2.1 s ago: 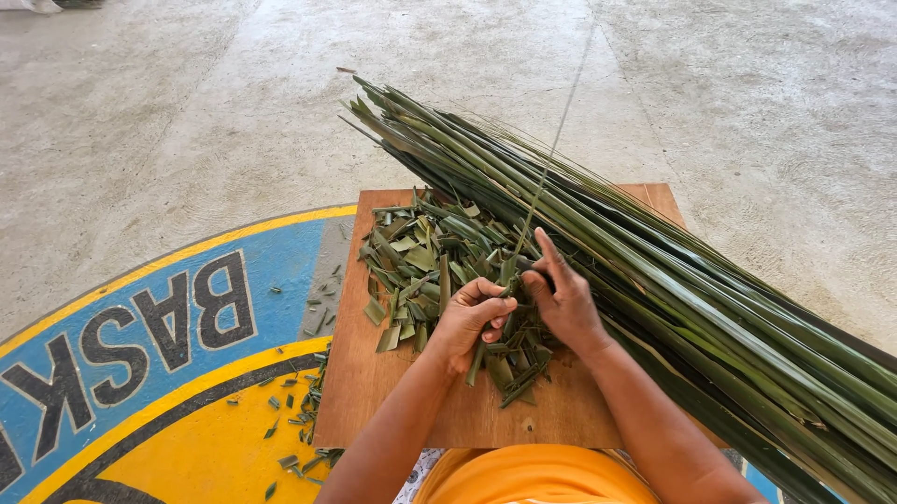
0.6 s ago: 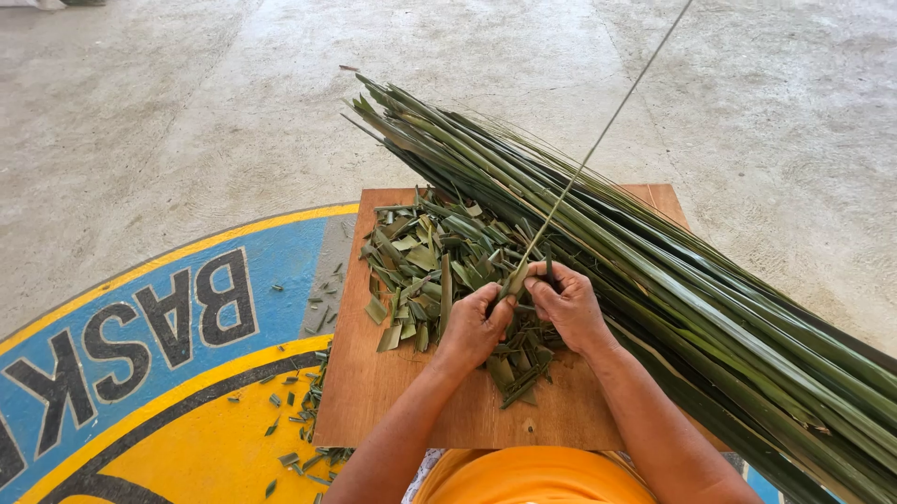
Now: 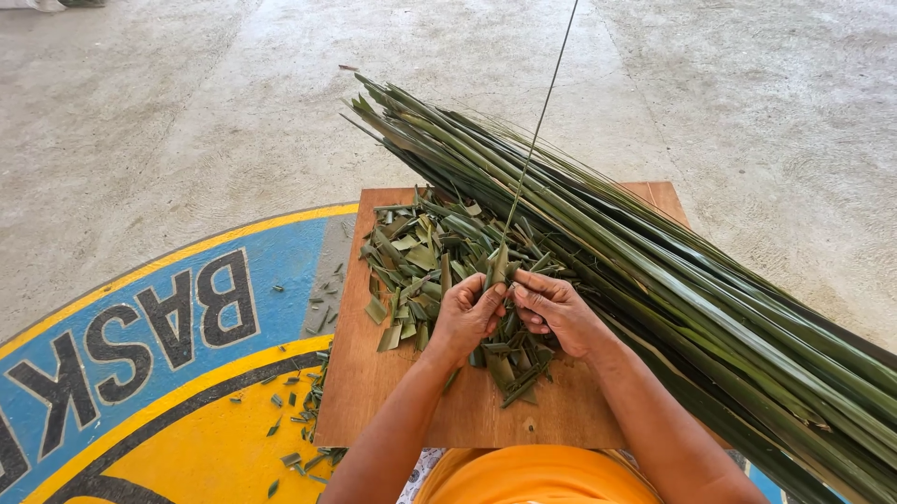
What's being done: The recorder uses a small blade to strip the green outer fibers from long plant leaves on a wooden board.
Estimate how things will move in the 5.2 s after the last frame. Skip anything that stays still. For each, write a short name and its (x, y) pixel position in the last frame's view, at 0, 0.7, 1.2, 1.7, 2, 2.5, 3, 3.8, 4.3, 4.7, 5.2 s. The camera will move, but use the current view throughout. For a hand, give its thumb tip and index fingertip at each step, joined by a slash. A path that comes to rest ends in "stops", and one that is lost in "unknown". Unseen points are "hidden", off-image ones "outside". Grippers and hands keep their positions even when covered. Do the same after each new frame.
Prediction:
thin palm leaf midrib with green leafy base: (521, 182) (535, 185) (506, 178) (520, 175) (521, 174) (529, 180) (541, 188) (562, 186) (532, 174) (519, 169) (526, 174)
small dark knife: (527, 291) (552, 265) (524, 289) (527, 288) (523, 290) (521, 281) (532, 275) (539, 291) (528, 297) (519, 288) (526, 284)
left hand: (501, 286)/(504, 296) (508, 294)/(512, 303) (501, 283)/(494, 274) (501, 285)/(500, 293) (502, 285)/(503, 293) (504, 290)/(508, 294) (494, 282)/(511, 290) (510, 297)/(513, 295) (508, 291)/(513, 290) (504, 286)/(506, 287) (504, 288)/(505, 292)
right hand: (521, 292)/(503, 271) (543, 264)/(542, 234) (518, 290)/(500, 269) (524, 288)/(509, 276) (518, 292)/(500, 277) (515, 287)/(508, 252) (540, 273)/(520, 247) (540, 288)/(529, 281) (530, 292)/(505, 270) (515, 296)/(507, 264) (514, 291)/(518, 252)

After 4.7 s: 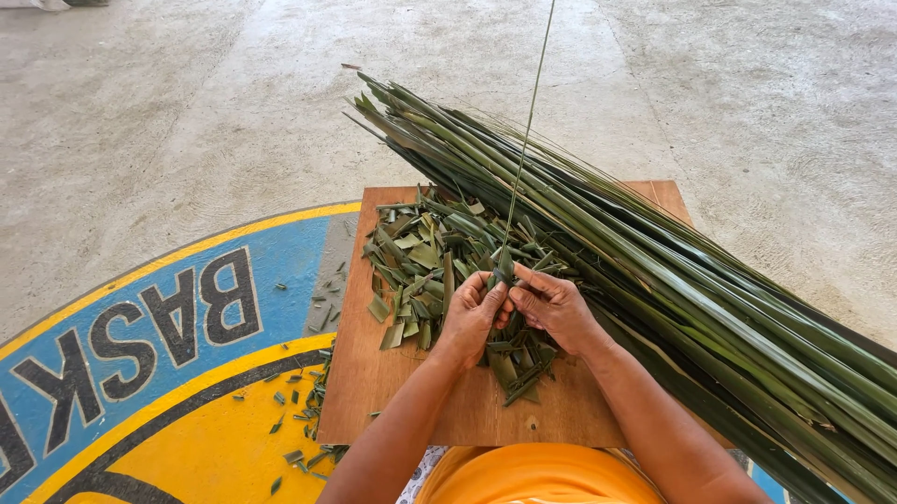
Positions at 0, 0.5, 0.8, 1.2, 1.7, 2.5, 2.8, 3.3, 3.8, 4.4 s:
thin palm leaf midrib with green leafy base: (520, 168) (527, 173) (533, 178) (496, 182) (521, 181) (538, 184) (545, 191) (599, 225) (567, 222) (534, 220)
small dark knife: (520, 287) (527, 282) (533, 275) (540, 266) (536, 287) (536, 265) (567, 249) (598, 248) (551, 270) (521, 266)
left hand: (505, 285)/(507, 286) (505, 286)/(506, 290) (506, 286)/(506, 289) (496, 276)/(497, 279) (510, 290)/(505, 277) (507, 292)/(512, 284) (508, 299)/(511, 291) (453, 396)/(454, 387) (518, 298)/(519, 299) (500, 272)/(509, 279)
right hand: (516, 295)/(508, 263) (515, 290)/(519, 251) (537, 270)/(530, 243) (541, 272)/(544, 234) (526, 288)/(517, 278) (531, 274)/(533, 259) (563, 254)/(564, 234) (582, 246)/(568, 247) (539, 264)/(523, 265) (524, 278)/(517, 250)

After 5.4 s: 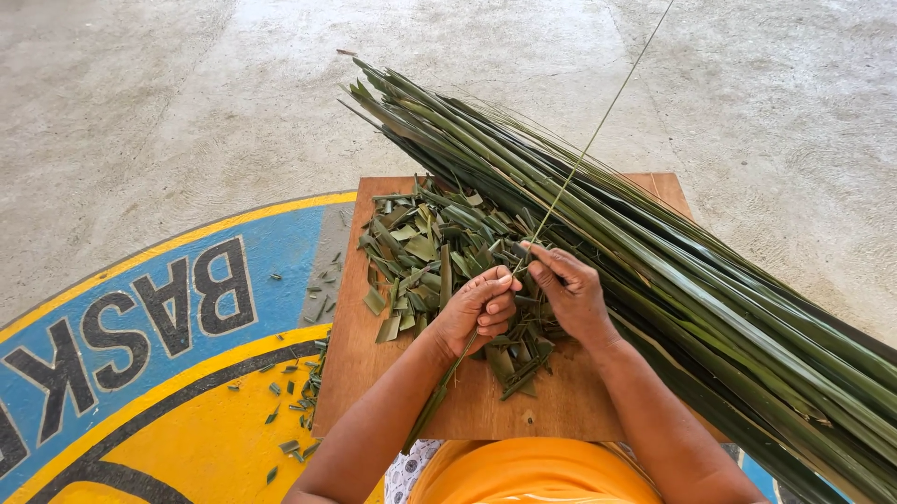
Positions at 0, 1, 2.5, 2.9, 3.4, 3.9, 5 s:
thin palm leaf midrib with green leafy base: (545, 218) (547, 217) (550, 218) (541, 223) (584, 212) (563, 206) (567, 203)
small dark knife: (527, 258) (529, 252) (538, 251) (588, 238) (568, 245) (521, 262) (534, 248)
left hand: (506, 277)/(511, 286) (511, 281)/(513, 290) (509, 279)/(514, 291) (507, 278)/(511, 290) (511, 284)/(524, 303) (509, 281)/(515, 295) (505, 282)/(509, 297)
right hand: (531, 267)/(525, 244) (531, 265)/(528, 246) (540, 261)/(531, 237) (590, 236)/(585, 215) (571, 243)/(555, 227) (527, 272)/(522, 252) (538, 264)/(531, 249)

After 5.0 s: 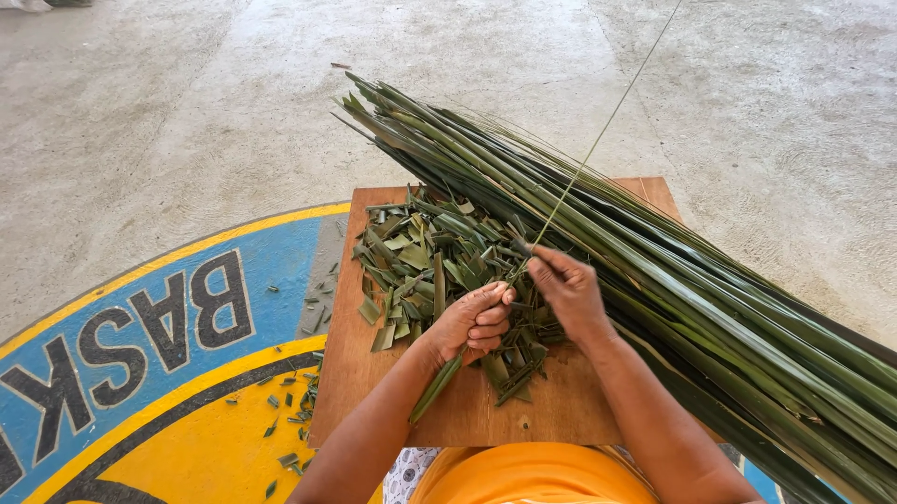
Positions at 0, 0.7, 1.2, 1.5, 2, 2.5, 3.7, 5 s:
thin palm leaf midrib with green leafy base: (558, 206) (559, 226) (565, 225) (587, 203) (571, 197) (572, 197) (571, 188) (579, 186)
small dark knife: (527, 251) (545, 244) (549, 244) (543, 247) (508, 270) (512, 267) (514, 264) (545, 258)
left hand: (499, 285)/(503, 300) (509, 292)/(508, 309) (508, 294)/(509, 311) (499, 287)/(519, 311) (494, 285)/(501, 308) (500, 291)/(502, 313) (500, 294)/(507, 306) (505, 297)/(514, 302)
right hand: (531, 267)/(524, 252) (547, 259)/(540, 246) (549, 255)/(542, 240) (545, 257)/(536, 246) (515, 281)/(507, 262) (522, 276)/(517, 258) (525, 277)/(520, 261) (533, 266)/(531, 242)

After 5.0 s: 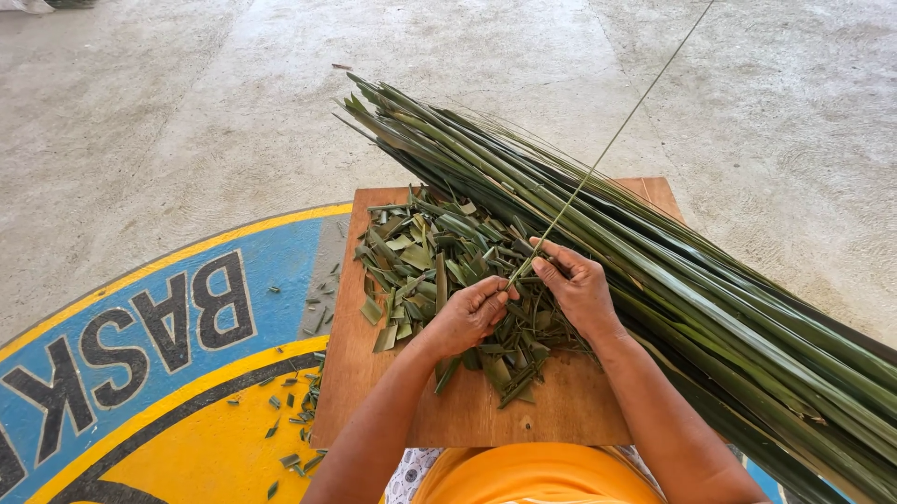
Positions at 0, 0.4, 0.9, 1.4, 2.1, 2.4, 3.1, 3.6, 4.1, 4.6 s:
thin palm leaf midrib with green leafy base: (580, 185) (601, 182) (612, 184) (575, 183) (610, 178) (633, 175) (610, 172) (581, 190) (579, 191) (599, 180)
small dark knife: (547, 256) (561, 235) (559, 239) (536, 247) (538, 248) (564, 238) (542, 242) (533, 250) (556, 237) (540, 249)
right hand: (534, 264)/(533, 240) (558, 250)/(554, 232) (557, 255)/(553, 241) (541, 264)/(533, 250) (548, 260)/(544, 241) (561, 250)/(560, 228) (543, 257)/(549, 229) (535, 263)/(537, 237) (554, 253)/(550, 239) (541, 264)/(538, 247)

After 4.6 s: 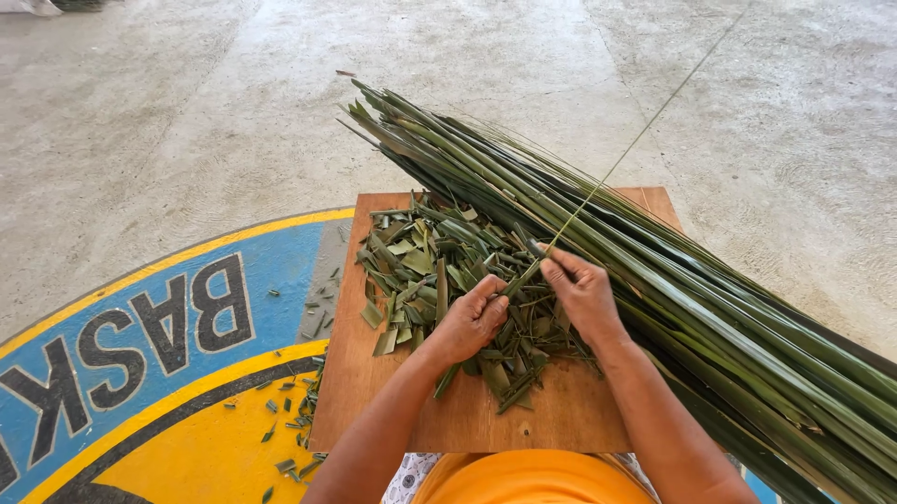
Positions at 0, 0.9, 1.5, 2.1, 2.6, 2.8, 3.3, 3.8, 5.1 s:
thin palm leaf midrib with green leafy base: (600, 185) (456, 213) (399, 298) (452, 311) (477, 319) (492, 343) (482, 341) (474, 337) (483, 341)
small dark knife: (541, 253) (552, 271) (572, 263) (560, 265) (514, 277) (536, 256) (543, 256) (501, 280) (528, 272)
left hand: (507, 300)/(510, 301) (483, 275)/(484, 260) (508, 317)/(505, 293) (469, 301)/(478, 304) (487, 312)/(494, 300) (490, 347)/(498, 333) (482, 347)/(493, 334) (475, 316)/(486, 289) (491, 326)/(510, 313)
right hand: (542, 268)/(540, 251) (532, 276)/(525, 252) (546, 265)/(539, 269) (557, 258)/(571, 220) (513, 282)/(521, 235) (532, 270)/(529, 234) (546, 265)/(533, 247) (506, 289)/(531, 230) (517, 287)/(522, 240)

